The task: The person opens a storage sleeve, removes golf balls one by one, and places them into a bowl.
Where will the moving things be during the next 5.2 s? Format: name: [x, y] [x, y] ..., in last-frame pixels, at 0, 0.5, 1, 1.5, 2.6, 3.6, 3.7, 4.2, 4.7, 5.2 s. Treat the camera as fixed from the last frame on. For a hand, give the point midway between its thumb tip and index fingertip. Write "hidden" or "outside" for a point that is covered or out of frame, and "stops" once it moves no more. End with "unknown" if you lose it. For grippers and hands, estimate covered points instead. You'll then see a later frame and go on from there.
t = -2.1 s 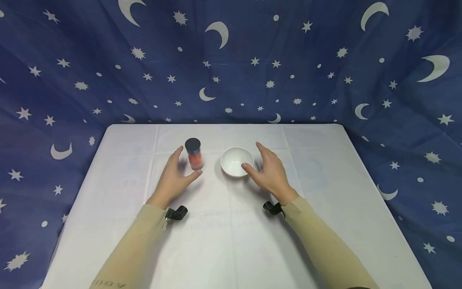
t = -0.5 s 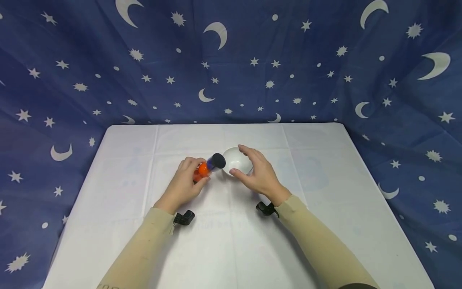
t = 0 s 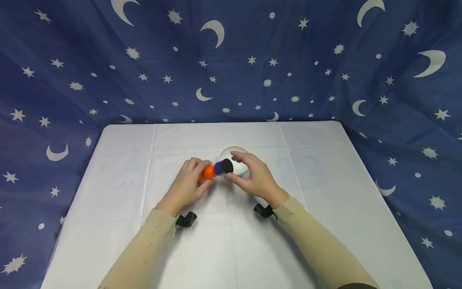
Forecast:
black round cap: [227, 166] [231, 168] [233, 167] [233, 166] stops
blue golf ball: [219, 168] [223, 170] [225, 169] [225, 169] [227, 172] stops

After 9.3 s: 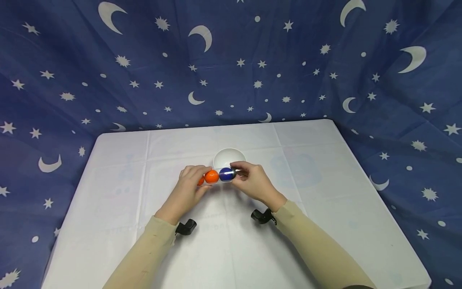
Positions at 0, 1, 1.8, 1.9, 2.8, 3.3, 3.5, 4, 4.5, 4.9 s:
clear plastic tube: [213, 177] [210, 177] [211, 182] [211, 181] [209, 181] [208, 183] [206, 184] [203, 183] stops
black round cap: [236, 173] [231, 174] [231, 175] [230, 175] [231, 175] [232, 177] [241, 169] [270, 162] [271, 167] [270, 169]
blue golf ball: [226, 174] [223, 176] [223, 178] [222, 177] [221, 178] [220, 180] [218, 180] [214, 180] stops
orange golf ball: [212, 177] [209, 177] [210, 182] [209, 182] [207, 182] [206, 184] [204, 184] [200, 183] stops
orange golf ball: [201, 181] [197, 181] [198, 186] [198, 186] [195, 185] [194, 187] [192, 187] [188, 187] stops
left hand: [211, 178] [209, 178] [213, 183] [213, 183] [210, 184] [209, 185] [207, 185] [203, 185] stops
right hand: [232, 172] [229, 177] [230, 176] [230, 176] [232, 177] [230, 177] [239, 170] [268, 163] stops

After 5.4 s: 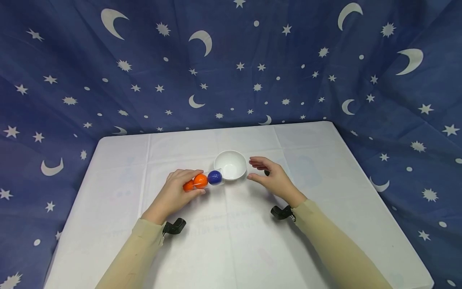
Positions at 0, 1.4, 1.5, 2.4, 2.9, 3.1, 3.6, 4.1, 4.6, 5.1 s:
blue golf ball: [214, 177] [230, 180] [230, 180] [234, 162] [228, 163] [227, 166] [225, 170] [230, 169] stops
orange golf ball: [201, 181] [216, 179] [216, 179] [197, 185] [195, 186] [195, 187] [195, 187] [196, 186] [198, 184] [201, 183]
orange golf ball: [188, 185] [201, 181] [201, 181] [185, 189] [183, 190] [183, 191] [182, 191] [183, 191] [187, 188] [190, 187]
left hand: [204, 182] [208, 182] [209, 182] [198, 186] [197, 187] [197, 188] [196, 188] [197, 187] [200, 185] [203, 184]
right hand: [248, 167] [227, 181] [227, 181] [233, 163] [226, 165] [224, 166] [222, 170] [223, 165] [228, 170] [225, 183]

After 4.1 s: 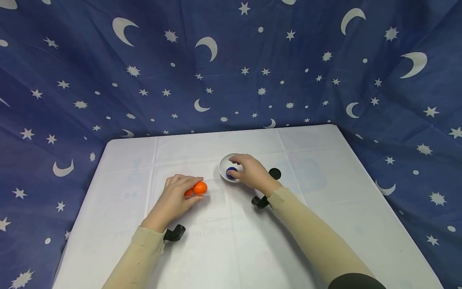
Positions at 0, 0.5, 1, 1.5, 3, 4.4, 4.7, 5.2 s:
orange golf ball: [201, 188] [204, 185] [206, 185] [208, 185] [228, 184] [244, 160] [240, 156] [234, 158]
orange golf ball: [188, 192] [192, 189] [195, 189] [197, 189] [214, 183] [199, 186] [191, 189] [190, 189]
right hand: [228, 167] [233, 172] [230, 184] [229, 184] [227, 184] [242, 160] [239, 157] [232, 160]

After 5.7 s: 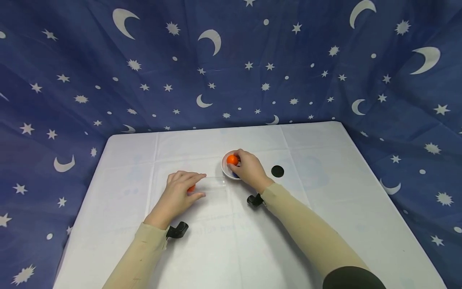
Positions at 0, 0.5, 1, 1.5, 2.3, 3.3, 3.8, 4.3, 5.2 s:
orange golf ball: [191, 188] [192, 188] [190, 187] [193, 187] [198, 187] [229, 183] [236, 171] [242, 156] [242, 158]
right hand: [231, 160] [229, 161] [236, 161] [230, 182] [228, 186] [228, 184] [235, 173] [240, 157] [240, 158]

